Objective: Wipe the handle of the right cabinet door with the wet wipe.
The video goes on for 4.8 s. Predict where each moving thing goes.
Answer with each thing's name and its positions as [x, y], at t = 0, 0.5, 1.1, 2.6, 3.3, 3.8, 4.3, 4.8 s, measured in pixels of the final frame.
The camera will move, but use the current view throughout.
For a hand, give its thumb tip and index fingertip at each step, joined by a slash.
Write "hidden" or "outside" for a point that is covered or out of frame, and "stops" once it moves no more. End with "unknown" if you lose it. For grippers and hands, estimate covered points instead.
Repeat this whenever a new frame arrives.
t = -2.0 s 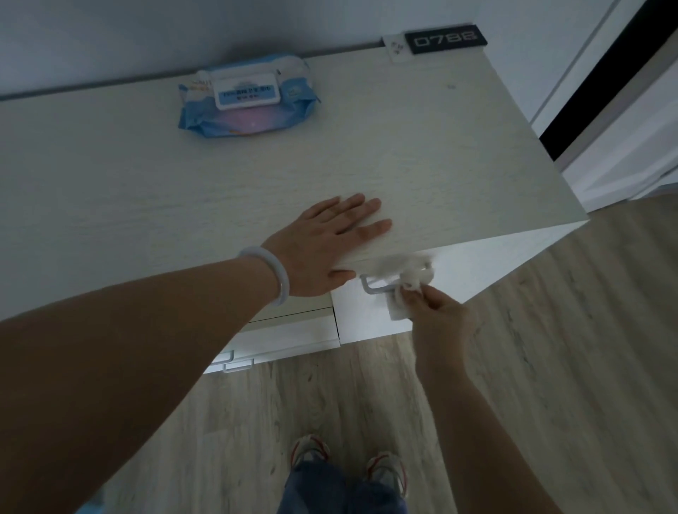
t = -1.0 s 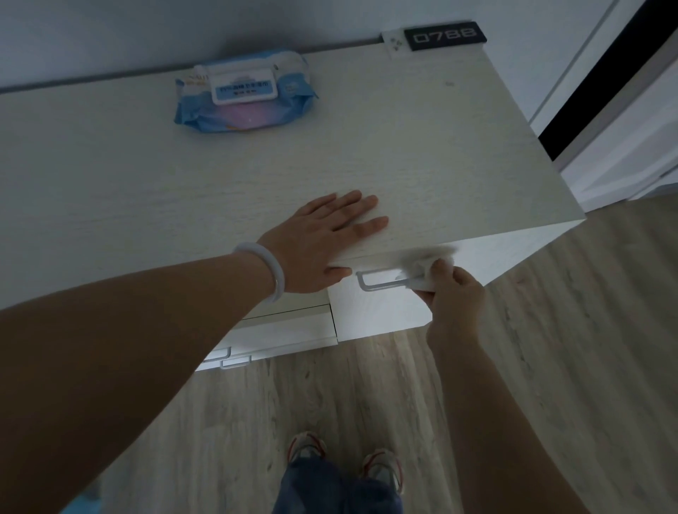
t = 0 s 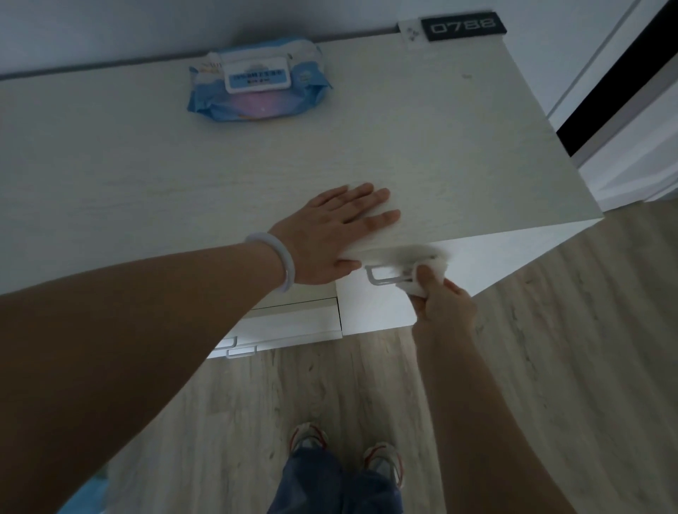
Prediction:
white wet wipe: [417, 278] [371, 281] [446, 276] [369, 283] [438, 275] [440, 269] [398, 271] [371, 284]
right hand: [418, 268]/[425, 274] [365, 270]/[367, 269] [433, 270]/[438, 270] [361, 271]/[368, 267] [425, 280]/[429, 299] [432, 269]/[441, 280] [405, 281]/[406, 270] [384, 283]/[376, 279]

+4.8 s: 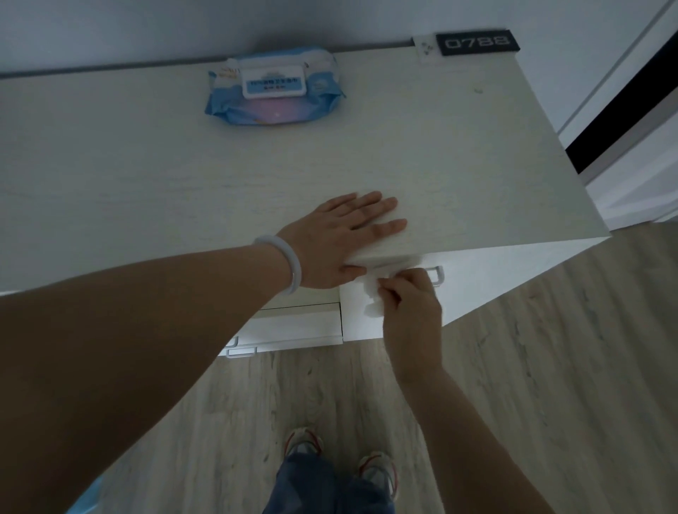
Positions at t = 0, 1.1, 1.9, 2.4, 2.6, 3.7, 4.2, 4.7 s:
white wet wipe: [375, 290] [384, 290] [417, 289] [471, 304] [424, 285] [382, 328] [364, 292] [412, 295]
left hand: [360, 266]/[400, 217] [360, 265]/[399, 217] [362, 266]/[399, 216] [362, 266]/[399, 216] [362, 265]/[400, 216] [363, 269]/[399, 215] [346, 269]/[364, 215] [341, 268]/[365, 214]
right hand: [388, 290]/[381, 286] [400, 289]/[389, 290] [437, 293]/[425, 289] [485, 294]/[489, 286] [442, 279]/[442, 275] [387, 322]/[388, 316] [376, 289]/[384, 279] [434, 279]/[442, 277]

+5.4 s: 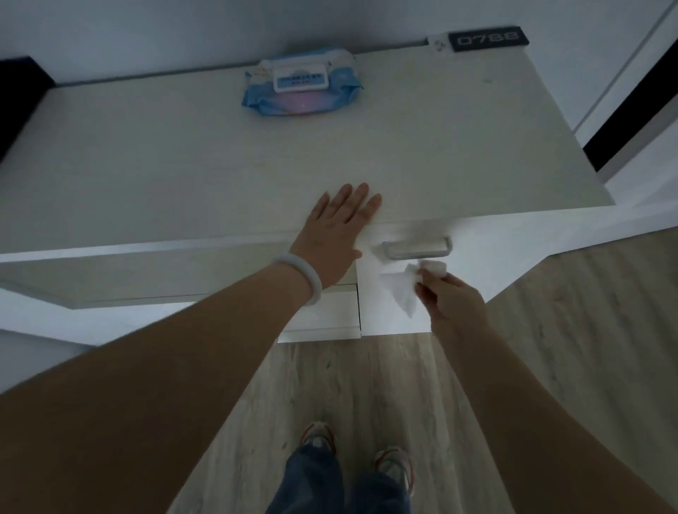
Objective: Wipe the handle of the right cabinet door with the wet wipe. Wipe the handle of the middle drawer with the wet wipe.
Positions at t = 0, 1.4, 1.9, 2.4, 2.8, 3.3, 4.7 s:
white wet wipe: [407, 284] [208, 314] [241, 310] [209, 316] [203, 311] [186, 314] [190, 316]
left hand: [357, 248]/[376, 193] [175, 303]/[184, 281] [188, 298]/[196, 278] [177, 303]/[194, 279] [180, 307]/[190, 270] [176, 302]/[188, 269] [182, 298]/[189, 269]
right hand: [420, 274]/[422, 267] [216, 309]/[216, 308] [242, 303]/[247, 302] [199, 321]/[207, 310] [206, 316]/[205, 312] [186, 319]/[191, 314] [192, 316]/[196, 314]

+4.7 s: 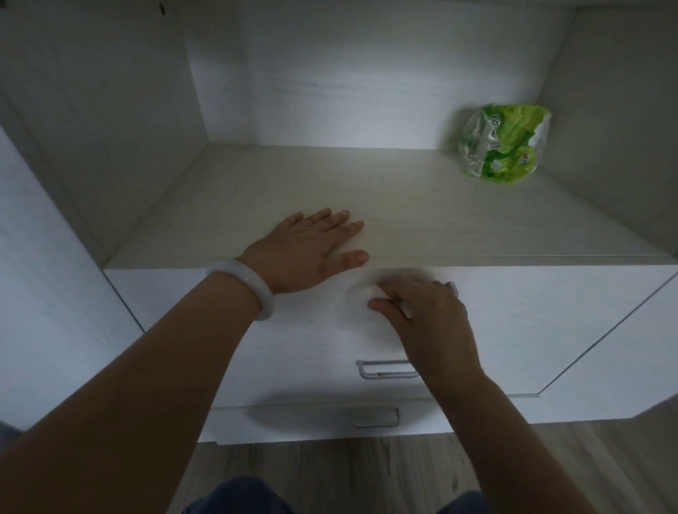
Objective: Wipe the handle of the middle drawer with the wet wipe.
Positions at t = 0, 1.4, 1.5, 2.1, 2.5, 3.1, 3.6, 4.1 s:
white wet wipe: [362, 303] [405, 309] [413, 313] [454, 294] [431, 297] [444, 300] [401, 298] [378, 287]
right hand: [368, 302]/[375, 300] [421, 310]/[417, 295] [428, 313]/[424, 295] [480, 293]/[472, 281] [436, 300]/[435, 289] [451, 304]/[451, 285] [409, 295]/[414, 294] [378, 298]/[374, 298]

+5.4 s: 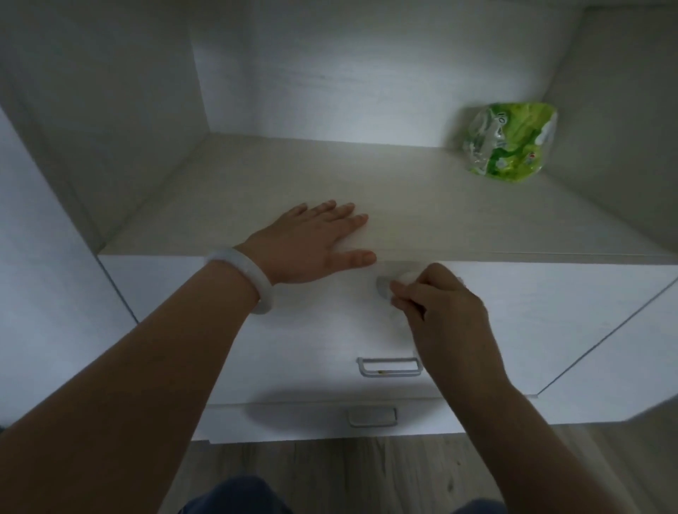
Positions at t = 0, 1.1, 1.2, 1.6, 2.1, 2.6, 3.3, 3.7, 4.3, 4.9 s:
white wet wipe: [397, 285] [421, 310] [415, 307] [395, 311] [381, 303] [360, 292] [456, 307] [443, 309] [431, 317] [424, 324]
right hand: [400, 304]/[396, 300] [440, 302]/[439, 303] [427, 298]/[430, 299] [416, 297]/[410, 296] [409, 294]/[407, 294] [382, 288]/[383, 280] [481, 292]/[484, 286] [456, 308]/[451, 277] [435, 296]/[434, 277] [441, 291]/[438, 282]

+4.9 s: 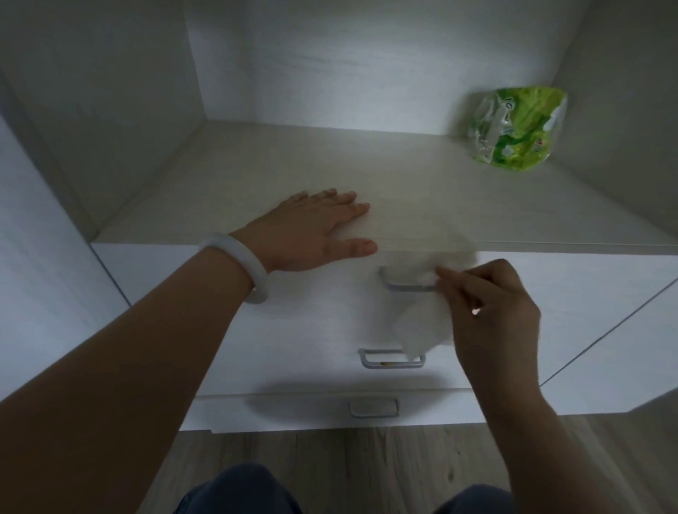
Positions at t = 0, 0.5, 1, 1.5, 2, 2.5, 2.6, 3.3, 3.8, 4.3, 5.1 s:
white wet wipe: [427, 315] [400, 296] [379, 276] [390, 286] [392, 281] [417, 281] [477, 295] [375, 294] [412, 281] [427, 290] [399, 283]
right hand: [444, 281]/[442, 272] [422, 278]/[418, 270] [380, 289]/[387, 283] [399, 295]/[401, 287] [400, 296]/[404, 290] [429, 293]/[434, 289] [487, 292]/[494, 293] [395, 294]/[391, 298] [425, 290]/[424, 284] [448, 288]/[449, 283] [394, 291]/[387, 270]

